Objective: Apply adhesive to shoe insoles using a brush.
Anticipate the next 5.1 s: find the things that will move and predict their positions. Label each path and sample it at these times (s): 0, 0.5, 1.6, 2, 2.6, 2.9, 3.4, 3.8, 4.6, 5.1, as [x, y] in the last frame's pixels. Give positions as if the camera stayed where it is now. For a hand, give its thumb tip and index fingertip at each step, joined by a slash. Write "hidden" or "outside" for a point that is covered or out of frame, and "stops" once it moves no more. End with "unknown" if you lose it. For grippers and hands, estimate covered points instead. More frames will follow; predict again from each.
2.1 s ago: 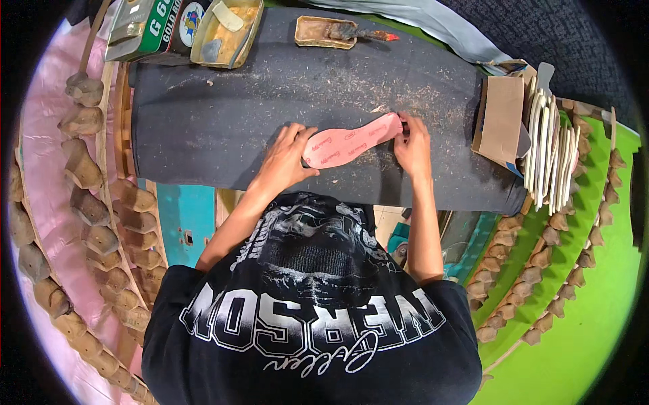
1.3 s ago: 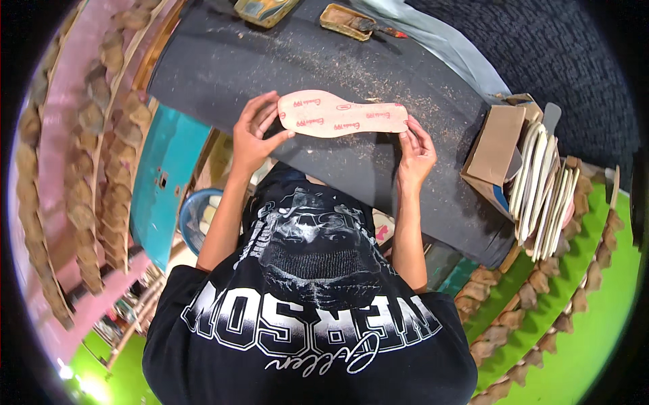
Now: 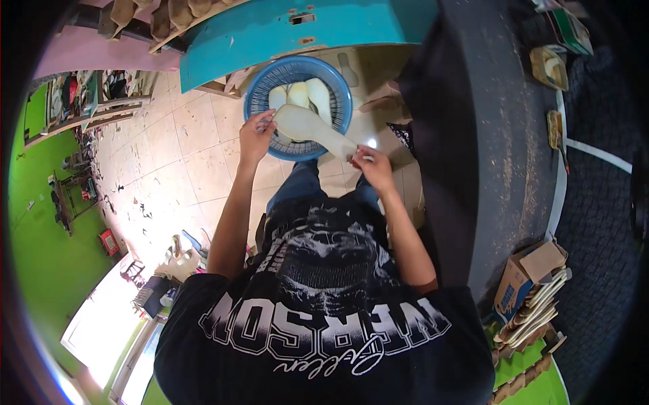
pink and cream insole: [314, 129] [315, 111] [323, 103] [323, 103] hidden hidden hidden hidden hidden hidden
pink and cream insole: hidden hidden hidden [547, 299] [547, 299] [544, 302] [546, 299] [562, 292] [506, 148] [510, 150]
left hand: [277, 122]/[275, 108] [299, 93]/[306, 86] [354, 139]/[355, 132] [473, 212]/[480, 209] [533, 293]/[538, 296] [550, 290]/[559, 286] [559, 285]/[563, 281] [578, 264]/[586, 256] [494, 113]/[493, 104] [496, 108]/[496, 107]
right hand: [354, 156]/[356, 147] [313, 145]/[324, 141] [363, 160]/[366, 151] [461, 235]/[467, 225] [516, 321]/[520, 322] [522, 312]/[522, 318] [525, 308]/[526, 316] [532, 314]/[537, 316] [503, 178]/[505, 183] [507, 187]/[506, 189]

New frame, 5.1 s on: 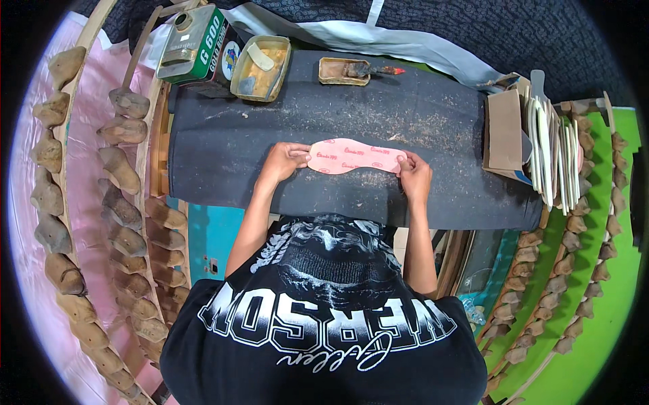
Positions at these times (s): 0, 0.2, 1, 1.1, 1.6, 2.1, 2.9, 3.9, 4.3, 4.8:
glue brush with red-tipped handle: [373, 70] [373, 70] [340, 57] [341, 56] [352, 54] [396, 70] [410, 153] [416, 161] [361, 158] [393, 149]
left hand: [310, 156]/[311, 149] [303, 150]/[303, 150] [338, 88]/[323, 59] [337, 87]/[322, 60] [337, 86]/[324, 59] [336, 86]/[322, 58] [328, 184]/[323, 149] [329, 186]/[324, 150] stops
right hand: [400, 157]/[404, 154] [400, 153]/[407, 147] [337, 62]/[339, 59] [339, 59]/[343, 56] [348, 57]/[350, 55] [388, 72]/[387, 69] [393, 154]/[406, 150] [400, 160]/[410, 157] [356, 160]/[363, 153] [390, 154]/[394, 144]

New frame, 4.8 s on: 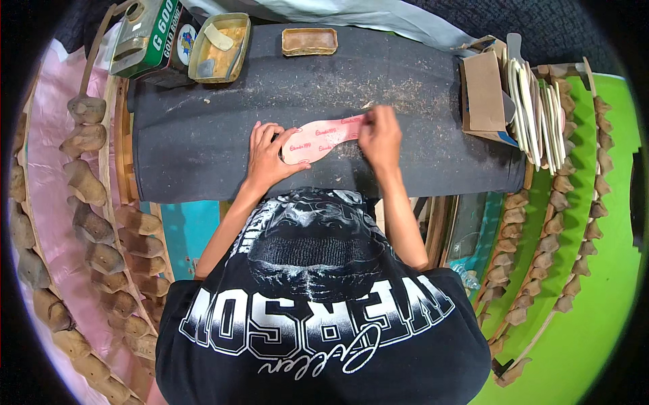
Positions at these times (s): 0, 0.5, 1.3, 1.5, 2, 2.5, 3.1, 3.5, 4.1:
pink and cream insole: [330, 135] [329, 135] [340, 134] [341, 130] [338, 133] [332, 133] [352, 131] [346, 129] [355, 130]
glue brush with red-tipped handle: [369, 117] [358, 126] [352, 120] [372, 115] [355, 108] [344, 105] [301, 127] [289, 138] [307, 127]
left hand: [306, 167]/[296, 131] [308, 167]/[297, 129] [310, 155]/[301, 120] [301, 154]/[292, 125] stops
right hand: [366, 123]/[369, 112] [349, 129]/[356, 121] [335, 130]/[340, 123] [358, 118]/[365, 111] [344, 113]/[350, 106] [333, 112]/[338, 102] [307, 126]/[305, 113] [304, 134]/[295, 127] [307, 135]/[303, 129]

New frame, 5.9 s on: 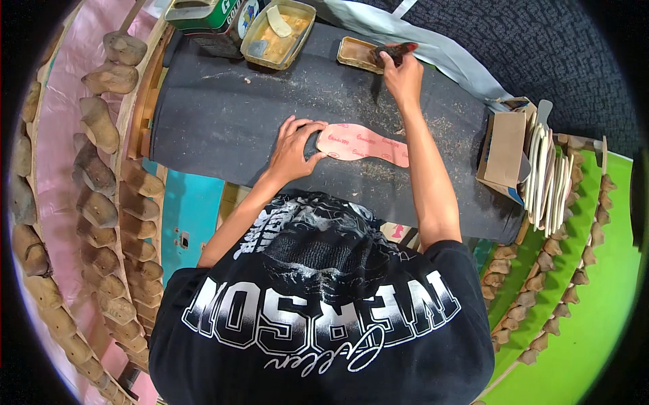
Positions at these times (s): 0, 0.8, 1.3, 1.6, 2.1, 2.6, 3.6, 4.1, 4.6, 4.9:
glue brush with red-tipped handle: [393, 52] [348, 111] [354, 128] [370, 133] [370, 144] [401, 150] [347, 140] [330, 157] [373, 120] [356, 126]
right hand: [384, 54]/[390, 50] [339, 118]/[343, 111] [343, 132]/[350, 129] [353, 137]/[360, 133] [357, 145]/[362, 138] [387, 149]/[393, 148] [337, 148]/[340, 139] [325, 162]/[327, 153] [361, 123]/[366, 115] [344, 132]/[350, 124]

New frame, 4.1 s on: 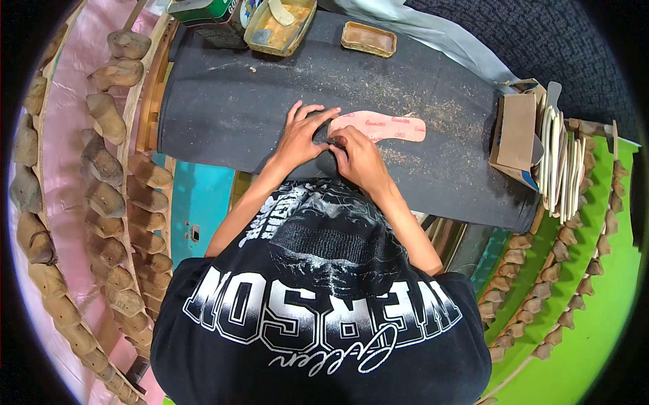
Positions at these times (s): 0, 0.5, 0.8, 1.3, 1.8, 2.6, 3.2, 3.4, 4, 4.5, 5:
glue brush with red-tipped handle: [338, 141] [380, 103] [364, 109] [340, 125] [338, 145] [454, 134] [455, 134] [393, 124] [445, 126] [406, 119] [401, 139]
right hand: [334, 147]/[334, 137] [369, 106]/[373, 98] [351, 115]/[357, 108] [340, 125]/[341, 116] [342, 149]/[334, 139] [440, 130]/[445, 129] [443, 131]/[448, 128] [377, 126]/[383, 122] [435, 126]/[440, 123] [394, 121]/[400, 118] [399, 138]/[401, 131]

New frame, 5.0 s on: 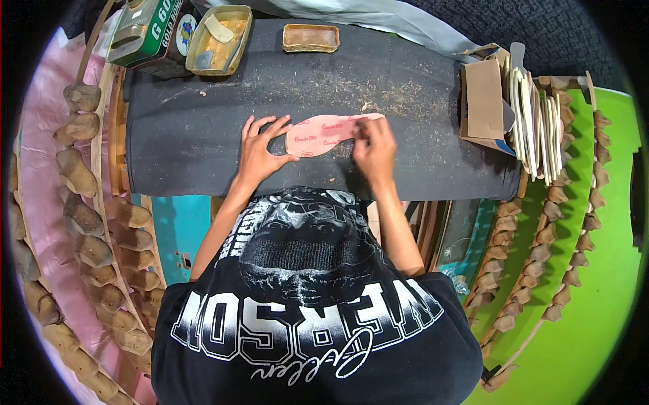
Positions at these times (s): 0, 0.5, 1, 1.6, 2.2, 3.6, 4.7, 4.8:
glue brush with red-tipped handle: [361, 132] [372, 130] [417, 130] [372, 121] [348, 104] [386, 124] [318, 148] [337, 142]
right hand: [359, 131]/[360, 124] [370, 130]/[373, 125] [400, 128]/[404, 124] [362, 122]/[363, 118] [339, 110]/[343, 104] [369, 129]/[374, 128] [316, 152]/[319, 142] [327, 146]/[332, 139]

